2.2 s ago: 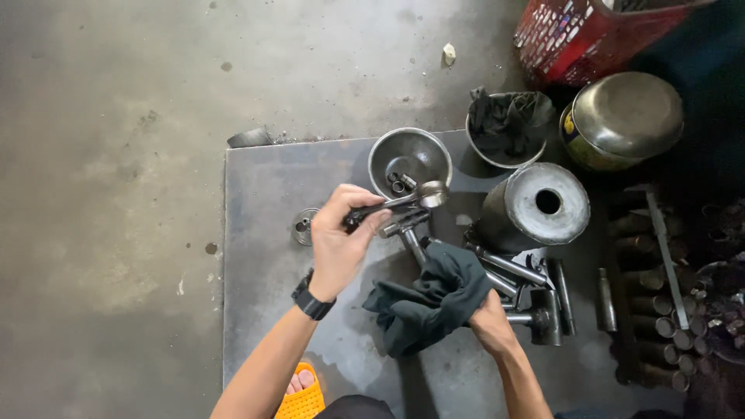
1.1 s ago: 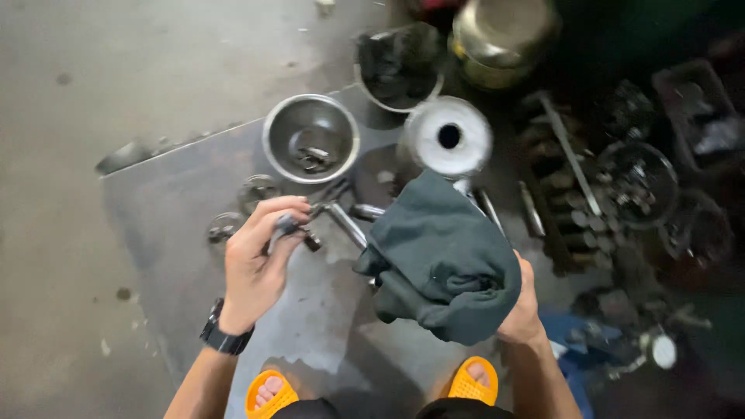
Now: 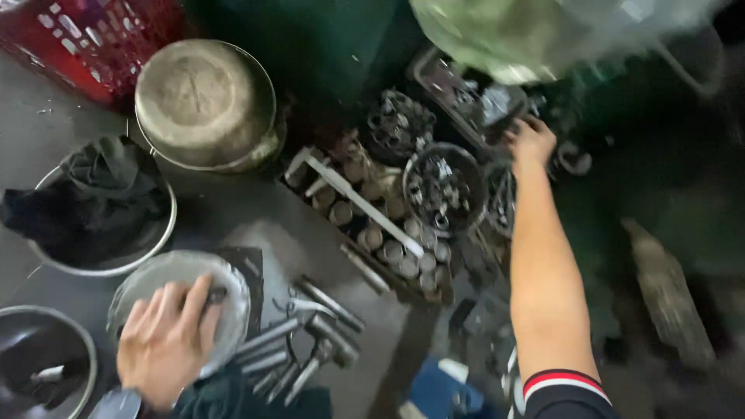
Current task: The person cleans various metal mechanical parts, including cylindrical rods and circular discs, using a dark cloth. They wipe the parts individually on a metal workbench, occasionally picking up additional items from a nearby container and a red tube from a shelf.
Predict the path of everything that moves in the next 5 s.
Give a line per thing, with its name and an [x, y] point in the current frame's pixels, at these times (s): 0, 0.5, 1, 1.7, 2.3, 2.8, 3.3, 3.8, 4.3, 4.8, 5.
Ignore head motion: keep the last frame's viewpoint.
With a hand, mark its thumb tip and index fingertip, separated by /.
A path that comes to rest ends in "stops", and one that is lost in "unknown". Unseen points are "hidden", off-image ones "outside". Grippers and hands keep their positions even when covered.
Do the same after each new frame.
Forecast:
steel connecting rod: [200, 303] [203, 312] outside outside outside outside outside outside outside outside outside
clear plastic bag: [498, 102] [498, 98] [459, 105] outside outside outside outside outside outside outside outside
left hand: [215, 309]/[207, 276] [215, 324]/[209, 278] [198, 306]/[190, 290] outside outside outside outside outside outside outside outside
right hand: [517, 117]/[520, 112] [516, 95]/[508, 106] [477, 112]/[498, 103] outside [171, 408]/[162, 415] outside outside outside outside outside outside

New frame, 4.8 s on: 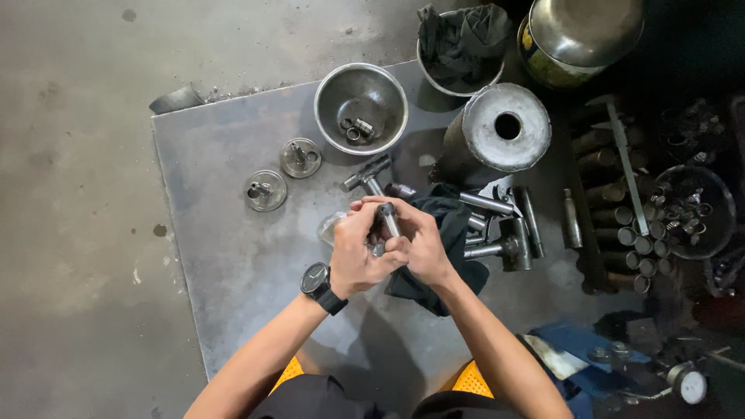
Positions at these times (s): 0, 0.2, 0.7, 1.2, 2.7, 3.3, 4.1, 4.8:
steel connecting rod: [380, 230] [383, 231] [372, 202] [388, 224] [363, 212] [358, 224] [369, 221] [348, 208]
clear plastic bag: [332, 228] [333, 227] [376, 246] [335, 225] [371, 241] stops
short steel pin: [390, 222] [394, 221] [379, 198] [390, 198] [359, 187] [370, 190] [392, 198] [413, 191]
left hand: [414, 247]/[391, 221] [414, 248]/[395, 216] [376, 208]/[386, 195] [401, 217]/[398, 210] [364, 201]/[380, 196] [337, 189]/[362, 213] [368, 198]/[374, 196] [353, 187]/[350, 174]
right hand: [380, 237]/[368, 199] [386, 240]/[376, 209] [403, 213]/[393, 180] [392, 215]/[379, 210] [399, 201]/[390, 185] [394, 204]/[389, 187] [391, 205]/[393, 200] [424, 180]/[425, 190]

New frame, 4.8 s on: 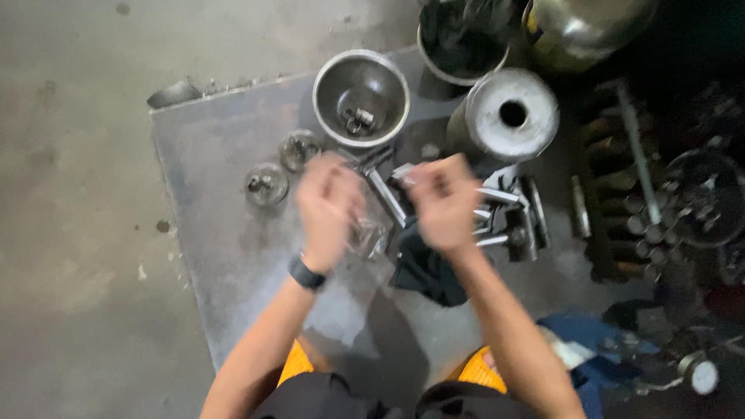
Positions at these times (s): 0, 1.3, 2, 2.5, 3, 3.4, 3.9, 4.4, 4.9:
dark green cloth: [428, 268] [428, 268] [428, 268] [428, 268] [428, 268] [428, 268] [428, 268] [441, 247] [449, 238]
steel connecting rod: [345, 200] [326, 200] [334, 199] [441, 146] [483, 123] [514, 107] stops
clear plastic bag: [368, 236] [359, 198] [374, 196] [514, 164] outside hidden hidden hidden hidden
left hand: [349, 179]/[345, 166] [340, 198]/[332, 204] [353, 198]/[354, 202] [453, 154]/[463, 140] [543, 166]/[562, 127] [532, 149]/[545, 124] [536, 163]/[557, 118] [389, 217]/[390, 204] [394, 221]/[379, 180]
right hand: [421, 170]/[422, 180] [405, 193]/[410, 182] [384, 205]/[389, 181] [556, 167]/[556, 164] outside outside [685, 129]/[700, 130] [430, 238]/[459, 245] [476, 228]/[478, 192]

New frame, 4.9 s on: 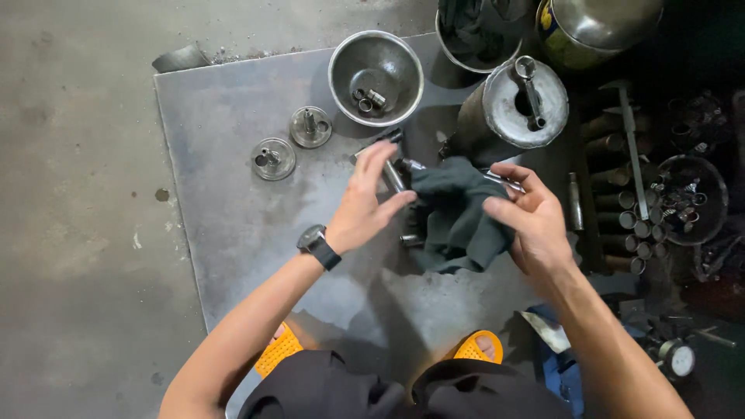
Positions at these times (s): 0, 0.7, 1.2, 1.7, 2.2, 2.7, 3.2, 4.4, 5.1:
dark green cloth: [456, 218] [406, 241] [379, 233] [394, 235] [394, 235] [394, 235] [394, 235] [381, 223] [323, 237]
small needle bearing: [364, 105] [364, 105] [376, 103] [401, 100] [477, 141] [711, 137] hidden hidden hidden
left hand: [409, 194]/[399, 152] [358, 210]/[360, 209] [327, 213]/[321, 201] [366, 158]/[365, 129] [450, 153]/[461, 131] [364, 191]/[364, 167] [350, 203]/[348, 190] [361, 207]/[371, 222] [342, 245]/[341, 208]
right hand: [490, 204]/[494, 170] [454, 197]/[458, 179] [371, 117]/[368, 117] [407, 112]/[416, 95] [468, 145]/[496, 140] [697, 141]/[728, 130] [687, 141]/[681, 136] [403, 239]/[402, 209] [401, 259]/[390, 249]

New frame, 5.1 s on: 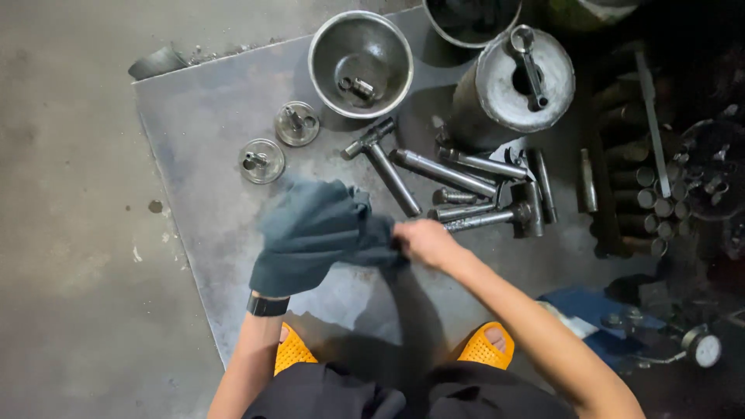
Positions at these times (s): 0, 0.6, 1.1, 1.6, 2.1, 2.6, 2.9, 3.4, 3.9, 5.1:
dark green cloth: [320, 233] [312, 228] [311, 223] [331, 197] [336, 205] [330, 210] [330, 209] [325, 204] [317, 233] [320, 200]
small needle bearing: [346, 84] [346, 84] [336, 64] [379, 158] [374, 179] [371, 180] [378, 184] [366, 116] [355, 60] [355, 60]
steel disc with shaft: [297, 123] [297, 123] [297, 123] [297, 123] [297, 123] [297, 123] [297, 123] [297, 123] [297, 123] [301, 153]
left hand: [338, 242]/[334, 204] [263, 220]/[288, 199] [280, 217]/[300, 199] [319, 188]/[343, 168] [322, 190]/[349, 172] [312, 197]/[338, 177] [321, 200]/[340, 180] [322, 209]/[332, 187] [274, 248]/[295, 227] [248, 168]/[293, 146]
right hand: [405, 247]/[393, 237] [375, 115]/[378, 110] [339, 75]/[339, 60] [372, 163]/[380, 150] [380, 195]/[381, 170] [370, 196]/[360, 169] [369, 197]/[362, 175] [351, 158]/[372, 163] [292, 153]/[316, 137] [371, 218]/[379, 191]

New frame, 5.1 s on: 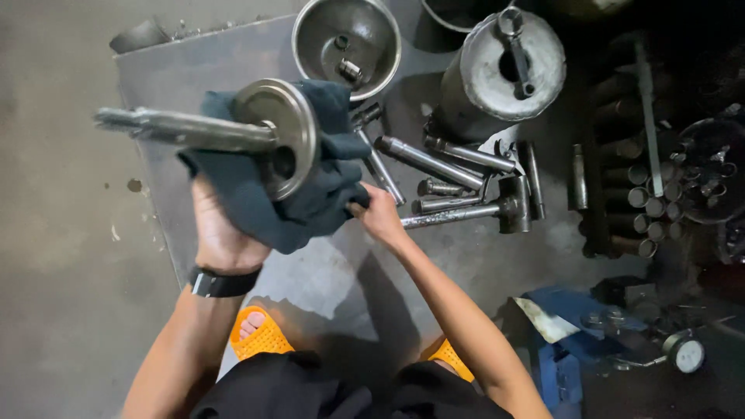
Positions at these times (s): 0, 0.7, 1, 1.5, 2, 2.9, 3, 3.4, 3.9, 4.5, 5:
dark green cloth: [291, 186] [397, 223] [356, 201] [343, 207] [333, 211] [336, 221] [334, 212] [333, 210] [327, 217] [336, 206] [356, 201]
steel disc with shaft: [275, 137] [342, 168] [364, 185] [375, 212] [357, 189] [359, 195] [370, 191] [352, 190] [358, 204] [371, 214] [373, 213]
left hand: [202, 145]/[252, 125] [295, 172]/[306, 154] [333, 203]/[335, 181] [345, 213]/[348, 202] [338, 217]/[343, 202] [338, 214]/[326, 177] [336, 228]/[340, 221] [325, 222]/[333, 208] [336, 230]/[333, 204] [344, 216]/[346, 197] [350, 226]/[351, 213]
right hand: [351, 209]/[361, 181] [519, 228]/[501, 221] [391, 193]/[394, 172] [364, 181]/[356, 167] [364, 194]/[351, 189] [381, 182]/[372, 179] [388, 178]/[380, 176] [370, 194]/[366, 178] [370, 181]/[361, 188] [365, 178]/[360, 175] [365, 180]/[361, 163]

